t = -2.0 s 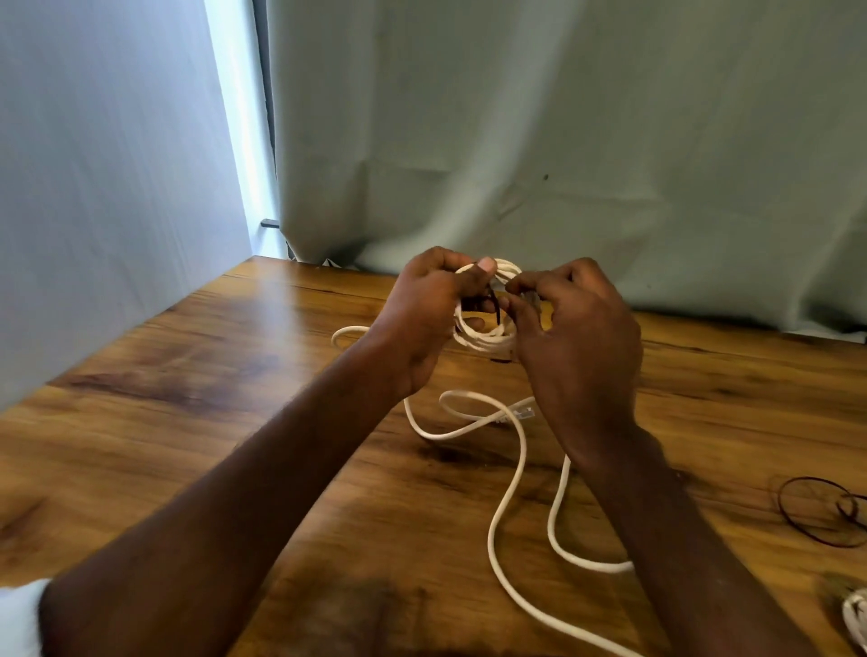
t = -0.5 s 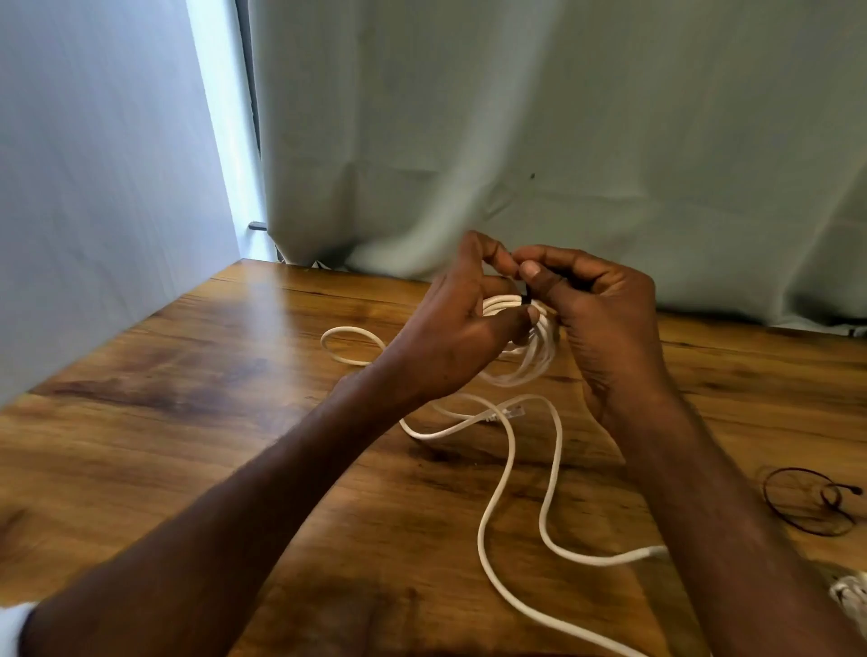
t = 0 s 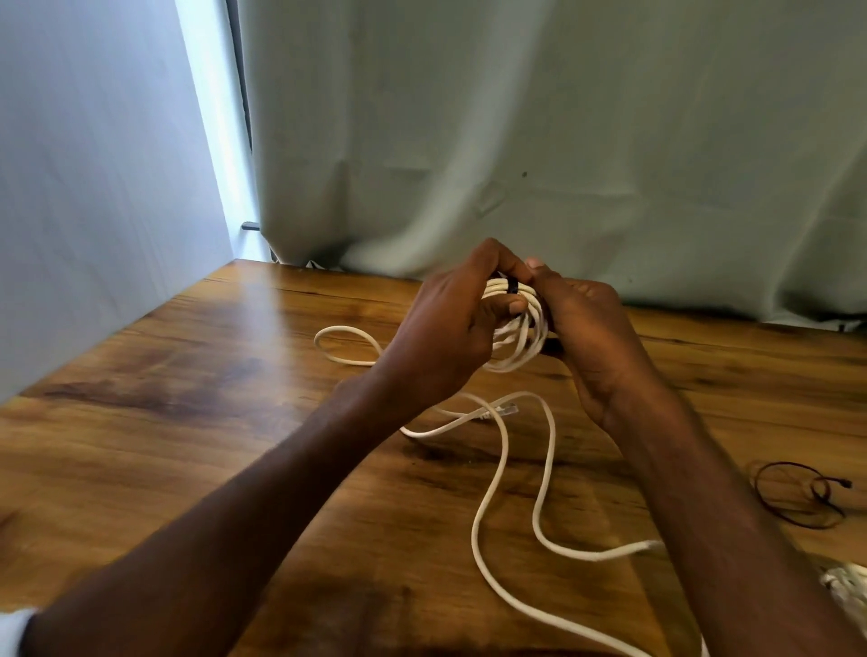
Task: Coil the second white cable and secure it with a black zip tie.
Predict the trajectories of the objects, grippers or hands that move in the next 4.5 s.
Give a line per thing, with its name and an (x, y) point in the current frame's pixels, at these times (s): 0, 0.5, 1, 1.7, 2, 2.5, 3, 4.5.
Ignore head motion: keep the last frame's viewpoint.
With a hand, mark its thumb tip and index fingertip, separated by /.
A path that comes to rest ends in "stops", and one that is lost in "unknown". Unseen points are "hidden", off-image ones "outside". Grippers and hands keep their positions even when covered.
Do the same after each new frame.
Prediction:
white ethernet cable: (515, 325) (486, 329) (468, 323) (466, 314) (480, 313) (489, 307) (480, 308) (485, 314)
black zip tie: (513, 286) (479, 286) (471, 271) (461, 269) (474, 268) (481, 265) (478, 275) (488, 284)
left hand: (508, 298)/(515, 276) (472, 284)/(473, 276) (470, 277)/(467, 276) (468, 280)/(460, 265) (482, 285)/(483, 260) (463, 270)/(483, 251) (463, 278)/(473, 257) (467, 299)/(480, 266)
right hand: (532, 259)/(502, 291) (506, 269)/(487, 286) (480, 288)/(485, 265) (479, 287)/(478, 280) (509, 280)/(506, 270) (520, 271)/(514, 263) (508, 275)/(508, 261) (509, 287)/(504, 267)

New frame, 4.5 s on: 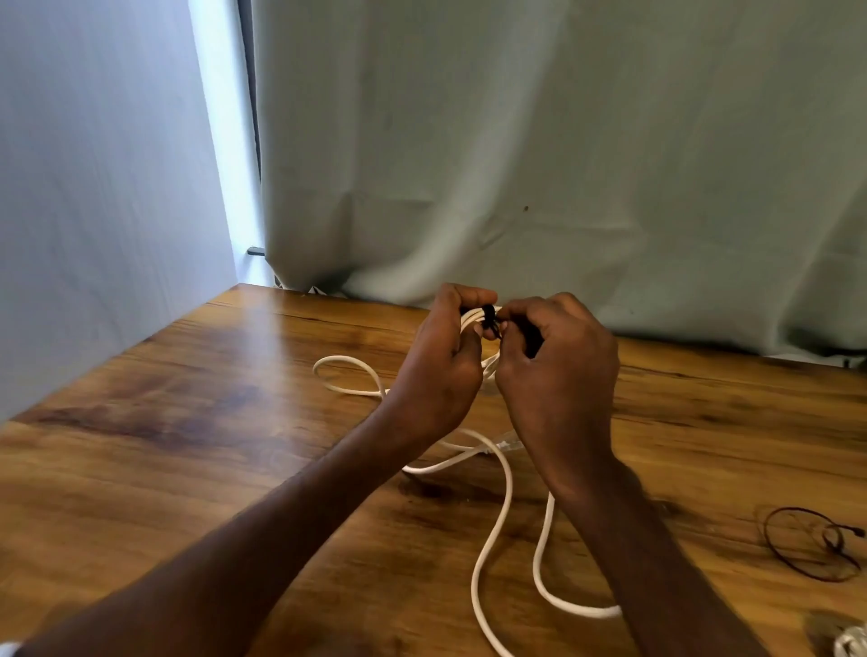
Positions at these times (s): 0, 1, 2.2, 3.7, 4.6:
right hand: (510, 321)/(504, 301) (523, 297)/(532, 287) (507, 305)/(516, 293) (502, 310)/(512, 293) (511, 315)/(523, 304)

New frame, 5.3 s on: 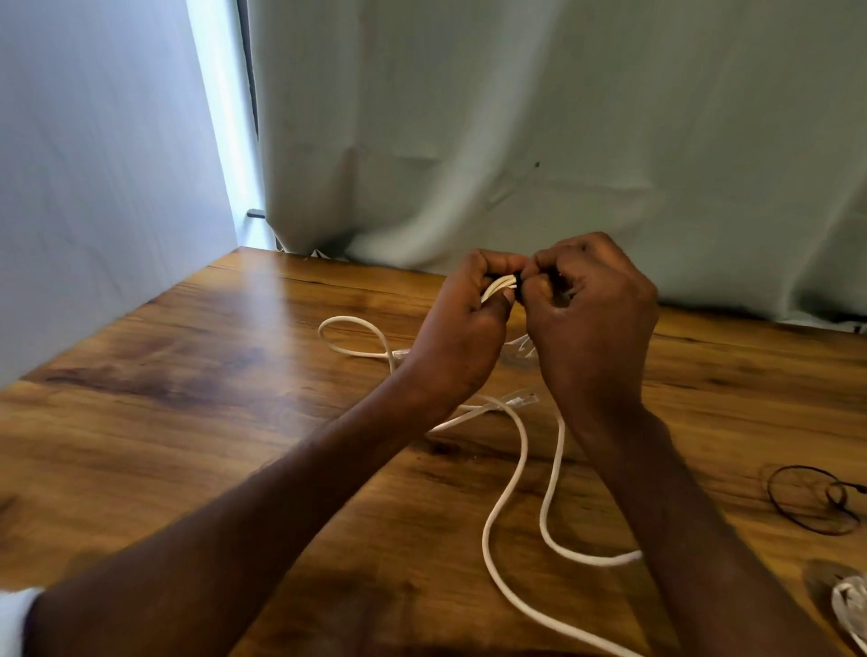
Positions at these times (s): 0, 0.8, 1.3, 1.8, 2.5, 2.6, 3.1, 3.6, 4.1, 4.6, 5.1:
white ethernet cable: (515, 317) (505, 306) (504, 318) (498, 310) (507, 319) (507, 319) (528, 322) (526, 310) (531, 297) (523, 289) (532, 271)
black zip tie: (520, 284) (505, 271) (506, 284) (500, 280) (502, 283) (502, 281) (514, 279) (512, 270) (531, 261) (538, 250) (540, 231)
left hand: (500, 294)/(517, 267) (483, 283)/(497, 253) (489, 295)/(503, 270) (485, 293)/(499, 263) (485, 303)/(506, 275) (485, 299)/(503, 272) (489, 292)/(509, 268) (493, 287)/(509, 261) (514, 292)/(504, 274) (504, 278)/(502, 287) (503, 284)/(513, 277)
right hand: (538, 268)/(535, 260) (521, 267)/(528, 252) (515, 280)/(518, 269) (515, 279)/(517, 262) (528, 284)/(516, 264) (525, 280)/(517, 260) (523, 278)/(524, 262) (533, 274)/(534, 252) (556, 265)/(557, 242) (554, 275)/(548, 266) (575, 256)/(557, 237)

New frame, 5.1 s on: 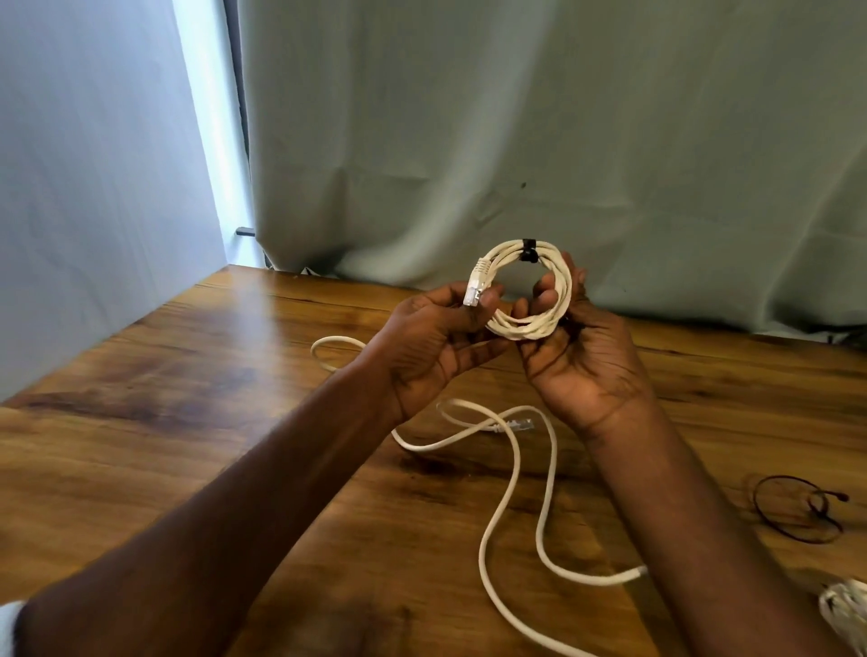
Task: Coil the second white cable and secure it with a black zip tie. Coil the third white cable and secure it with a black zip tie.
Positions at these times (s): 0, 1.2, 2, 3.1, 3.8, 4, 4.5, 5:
white ethernet cable: (522, 290) (522, 291) (714, 517) (729, 526) stops
black zip tie: (528, 251) (526, 256) (676, 496) (667, 496) stops
white ethernet cable: (500, 509) (500, 509) (571, 603) (484, 327) (472, 341) (491, 343) (446, 351) (442, 406)
left hand: (494, 303)/(503, 296) (479, 296)/(475, 281) (631, 545)/(627, 526) (371, 231)/(353, 247) (464, 267)/(448, 280) (463, 276)/(425, 298) (361, 206)/(367, 271) (384, 204)/(366, 261)
right hand: (562, 275)/(545, 257) (528, 301)/(545, 266) (718, 555)/(700, 508) (544, 296)/(540, 267) (451, 283)/(451, 258) (464, 281)/(475, 266) (439, 362)/(436, 317) (419, 330)/(405, 323)

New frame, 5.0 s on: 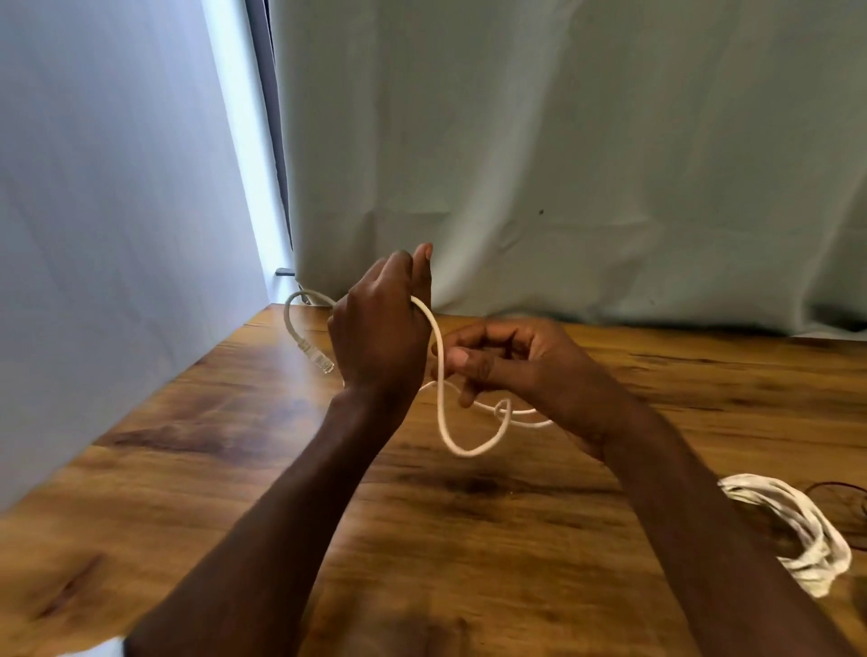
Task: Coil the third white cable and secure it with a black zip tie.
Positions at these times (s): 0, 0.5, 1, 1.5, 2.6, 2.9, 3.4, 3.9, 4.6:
white ethernet cable: (481, 427) (537, 366) (541, 404) (524, 412) (513, 351) (540, 345) (460, 389) (496, 407) (432, 345)
left hand: (417, 247)/(403, 298) (449, 281)/(437, 316) (393, 245)/(391, 273) (437, 266)/(444, 297) (394, 248)/(403, 247) (433, 253)/(441, 281) (444, 260)/(468, 289) (476, 314)/(470, 367) (386, 237)/(409, 256)
right hand: (456, 357)/(442, 351) (563, 283)/(555, 282) (494, 360)/(489, 354) (452, 377)/(419, 348) (507, 319)/(502, 331) (541, 306)/(537, 329) (432, 384)/(423, 378) (469, 337)/(491, 315) (447, 380)/(425, 353)

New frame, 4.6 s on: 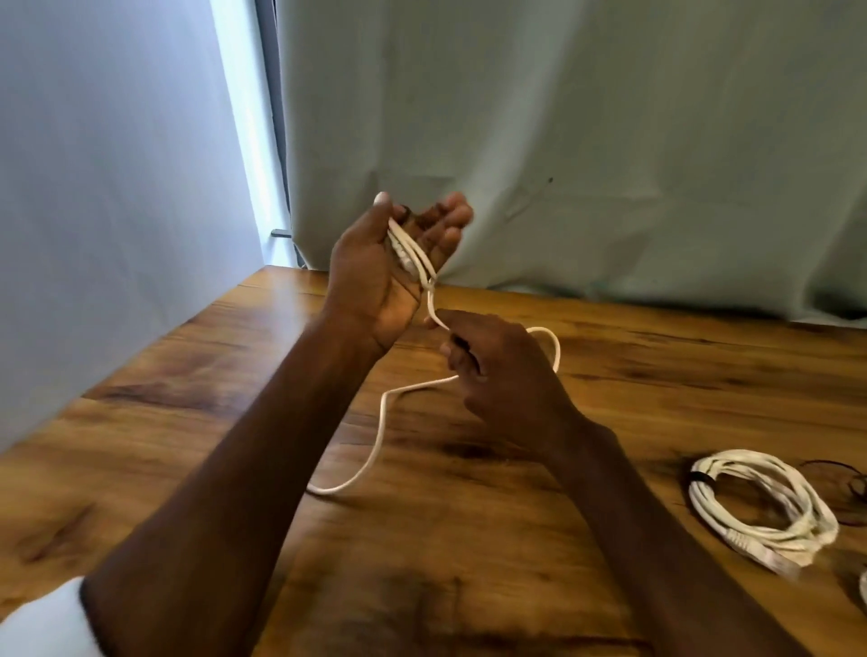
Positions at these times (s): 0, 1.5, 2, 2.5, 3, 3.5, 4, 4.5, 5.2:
white ethernet cable: (433, 312) (480, 316) (414, 265) (421, 369) (469, 298) (484, 319) (445, 285) (462, 326) (470, 297)
left hand: (391, 194)/(416, 214) (470, 248)/(457, 281) (360, 225)/(361, 202) (409, 222)/(423, 258) (453, 249)/(444, 313) (469, 272)/(494, 313) (424, 225)/(457, 241) (471, 297)/(477, 336) (440, 240)/(477, 273)
right hand: (448, 346)/(427, 319) (506, 294)/(518, 291) (529, 292)/(533, 259) (430, 381)/(410, 381) (532, 265)/(484, 287) (534, 292)/(530, 284) (440, 347)/(450, 322) (492, 318)/(477, 297) (479, 331)/(492, 296)

